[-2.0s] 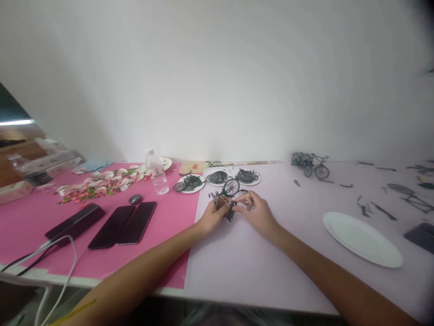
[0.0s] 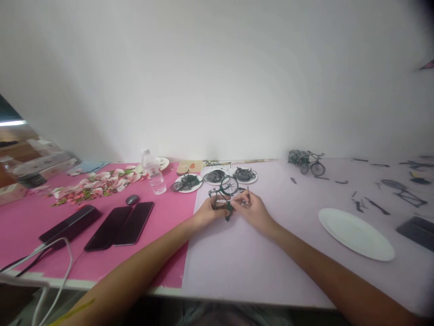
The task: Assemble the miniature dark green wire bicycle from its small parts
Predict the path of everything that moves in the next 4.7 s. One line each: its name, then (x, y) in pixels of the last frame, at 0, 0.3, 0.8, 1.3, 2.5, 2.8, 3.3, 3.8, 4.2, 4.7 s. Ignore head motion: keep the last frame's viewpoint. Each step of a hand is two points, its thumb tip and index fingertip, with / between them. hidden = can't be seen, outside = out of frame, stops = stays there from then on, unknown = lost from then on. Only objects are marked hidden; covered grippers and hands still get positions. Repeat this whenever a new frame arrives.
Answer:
miniature dark green wire bicycle: (224, 196) (224, 195) (214, 191) stops
small thin screwdriver: (248, 194) (250, 194) (249, 194) (239, 200) (238, 202) (238, 200) (240, 200) stops
left hand: (233, 213)/(230, 201) (233, 210)/(232, 208) (223, 196)/(221, 193) (220, 193)/(216, 191) (221, 194)/(215, 192) (221, 195)/(215, 191) (221, 194)/(215, 192) (222, 195)/(216, 192) (223, 196)/(218, 192) (225, 199)/(220, 193)
right hand: (232, 200)/(247, 203) (233, 199)/(248, 202) (241, 198)/(249, 201) (237, 207)/(234, 196) (236, 208)/(242, 209) (236, 208)/(241, 208) (240, 206)/(240, 205) (239, 208)/(243, 206) stops

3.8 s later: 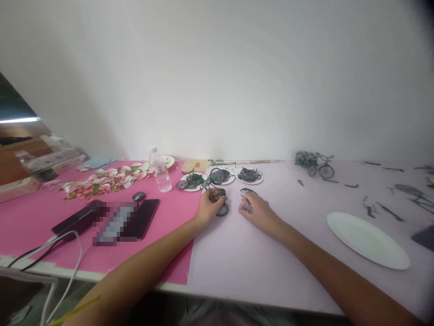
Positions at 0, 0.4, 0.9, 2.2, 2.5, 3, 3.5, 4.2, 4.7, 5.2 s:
miniature dark green wire bicycle: (216, 192) (218, 192) (219, 192) (227, 195) (228, 195) (228, 195) (229, 196) (227, 195) (222, 193) (223, 194)
small thin screwdriver: (245, 200) (248, 200) (247, 199) (252, 196) (254, 194) (254, 194) (251, 194) (246, 197) (242, 204) (242, 205)
left hand: (227, 195)/(221, 192) (228, 197)/(223, 192) (231, 199)/(226, 193) (239, 209)/(236, 199) (239, 209)/(236, 199) (239, 209)/(236, 199) (236, 212)/(236, 202) (236, 209)/(234, 201) (230, 203)/(229, 197) (231, 205)/(230, 197)
right hand: (244, 209)/(248, 207) (244, 208)/(247, 204) (242, 207)/(246, 204) (238, 204)/(249, 203) (238, 204)/(250, 201) (237, 204)/(251, 200) (237, 205)/(250, 203) (240, 200)/(247, 206) (238, 203)/(234, 205) (238, 205)/(233, 206)

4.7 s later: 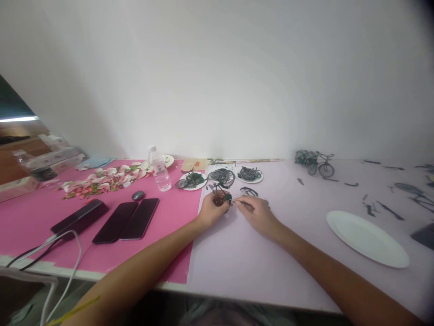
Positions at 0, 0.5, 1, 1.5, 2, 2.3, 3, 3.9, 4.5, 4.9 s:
right hand: (238, 202)/(234, 204) (237, 203)/(233, 204) (238, 204)/(233, 204) (241, 204)/(238, 198) (241, 204)/(237, 197) (239, 203)/(237, 200) (238, 200)/(236, 201) (241, 195)/(251, 210) (243, 202)/(245, 202) (242, 198)/(244, 198)

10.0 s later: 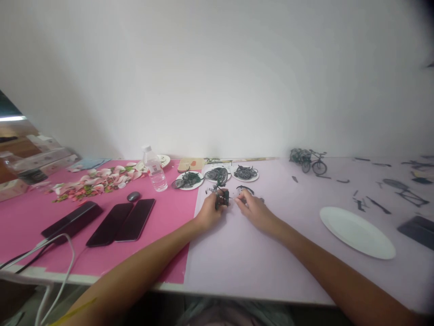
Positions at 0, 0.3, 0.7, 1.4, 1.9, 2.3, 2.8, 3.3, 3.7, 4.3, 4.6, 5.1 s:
left hand: (225, 206)/(228, 192) (226, 206)/(228, 196) (228, 202)/(227, 190) (233, 203)/(226, 197) (232, 201)/(225, 197) (231, 200)/(225, 198) (224, 196)/(223, 196) (225, 196)/(224, 197) (225, 196)/(224, 197) (230, 201)/(224, 197) (232, 203)/(229, 197) (232, 205)/(232, 198)

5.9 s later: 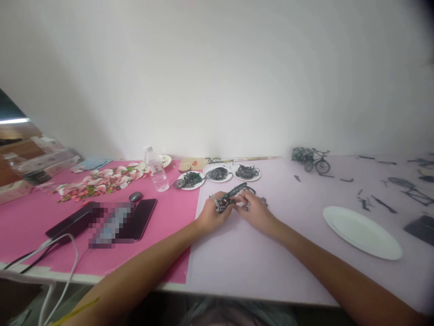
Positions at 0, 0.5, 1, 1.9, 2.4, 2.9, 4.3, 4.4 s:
miniature dark green wire bicycle: (228, 197) (220, 191) (220, 190) (225, 194) stops
small thin screwdriver: (243, 201) (244, 199) (245, 198) (250, 194) (250, 194) (250, 194) (246, 200) (245, 200)
left hand: (234, 205)/(236, 199) (229, 198)/(228, 193) (227, 198)/(227, 193) (225, 196)/(230, 196) (229, 198)/(231, 197) (228, 200)/(233, 199) (237, 212)/(237, 199) (236, 210)/(235, 199)
right hand: (236, 204)/(247, 205) (245, 205)/(246, 204) (239, 204)/(248, 203) (234, 199)/(249, 200) stops

